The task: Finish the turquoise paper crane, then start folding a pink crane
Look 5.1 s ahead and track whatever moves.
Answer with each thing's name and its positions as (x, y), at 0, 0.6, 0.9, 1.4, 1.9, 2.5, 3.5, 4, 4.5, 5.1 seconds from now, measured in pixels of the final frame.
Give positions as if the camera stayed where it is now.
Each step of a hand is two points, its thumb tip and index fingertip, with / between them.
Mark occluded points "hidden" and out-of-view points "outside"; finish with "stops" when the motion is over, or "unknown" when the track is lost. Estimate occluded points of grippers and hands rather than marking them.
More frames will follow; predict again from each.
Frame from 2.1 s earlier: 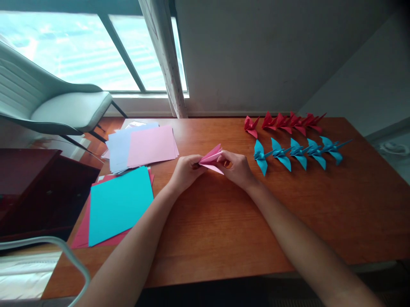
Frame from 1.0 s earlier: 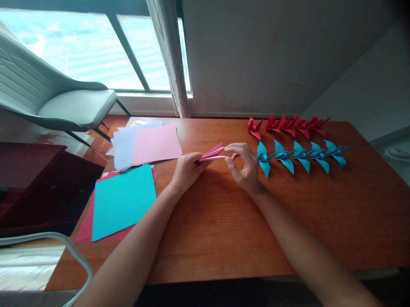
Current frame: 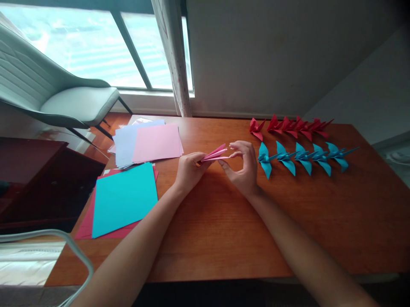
folded pink origami paper: (215, 155) (216, 157) (212, 159) (213, 161) (214, 159) (211, 153) (224, 167) (225, 163) (217, 156) (211, 167)
left hand: (214, 160)/(210, 166) (211, 160)/(211, 163) (207, 161)/(210, 162) (207, 162)/(212, 163) (209, 163)/(213, 162) (216, 162)/(213, 164) (225, 165)/(220, 176) (220, 160)/(218, 170) (219, 158)/(216, 165) (216, 157)/(213, 160)
right hand: (221, 161)/(227, 148) (221, 166)/(221, 154) (223, 171)/(215, 168) (211, 178)/(208, 165) (216, 170)/(214, 157) (215, 165)/(218, 151) (228, 151)/(231, 163) (234, 146)/(230, 157) (218, 158)/(220, 164) (213, 166)/(214, 171)

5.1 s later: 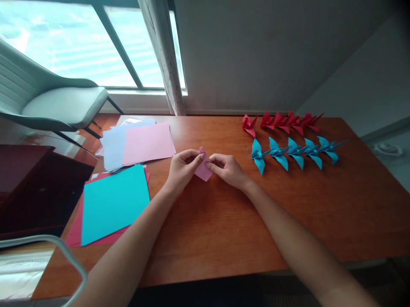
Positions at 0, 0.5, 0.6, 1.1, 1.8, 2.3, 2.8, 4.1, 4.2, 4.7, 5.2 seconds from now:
folded pink origami paper: (203, 166) (207, 173) (210, 168) (215, 163) (216, 156) (210, 152) (210, 151) (217, 156) (218, 156) (211, 154) (209, 159)
left hand: (208, 156)/(205, 160) (209, 156)/(208, 158) (212, 159)/(208, 165) (215, 162)/(212, 166) (219, 165)/(214, 168) (215, 162)/(211, 163) (217, 163)/(212, 166) (214, 160)/(211, 169) (215, 162)/(211, 171) (212, 166)/(214, 171) (213, 159)/(209, 165)
right hand: (205, 165)/(207, 170) (206, 164)/(212, 173) (209, 160)/(215, 170) (215, 152)/(217, 163) (220, 149)/(219, 157) (211, 155)/(212, 159) (212, 154)/(214, 161) (217, 156)/(210, 150) (216, 158)/(208, 157) (213, 157)/(212, 156) (209, 159)/(214, 160)

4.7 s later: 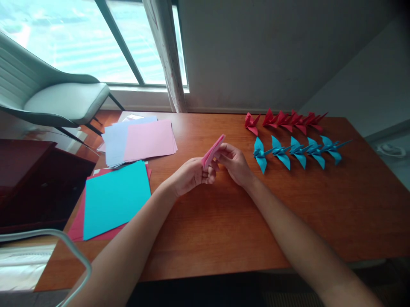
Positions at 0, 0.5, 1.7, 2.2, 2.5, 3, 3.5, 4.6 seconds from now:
folded pink origami paper: (213, 151) (211, 156) (211, 148) (209, 148) (210, 148) (208, 145) (209, 145) (215, 159)
left hand: (214, 163)/(215, 168) (215, 156)/(210, 162) (212, 153)/(212, 157) (210, 152)/(210, 156) (212, 154)/(212, 157) (210, 154)/(212, 155) (211, 153)/(211, 158) (216, 163)/(213, 163)
right hand: (215, 155)/(214, 154) (211, 156)/(216, 158) (216, 151)/(215, 145) (219, 149)/(219, 149) (220, 149)/(219, 148) (210, 158)/(209, 153) (209, 158)/(210, 152) (213, 155)/(214, 155)

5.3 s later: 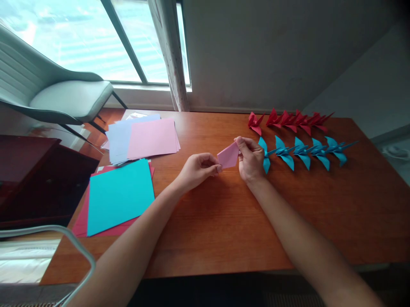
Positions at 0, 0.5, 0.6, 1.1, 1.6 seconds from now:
folded pink origami paper: (229, 156) (222, 160) (221, 161) (222, 160) (217, 149)
left hand: (224, 168)/(218, 169) (220, 157)/(218, 165) (221, 158)/(219, 163) (228, 172)/(219, 171) (219, 157)/(218, 160)
right hand: (237, 139)/(237, 141) (228, 143)/(228, 147) (226, 145)/(225, 149) (226, 145)/(226, 148) (223, 147)/(225, 141)

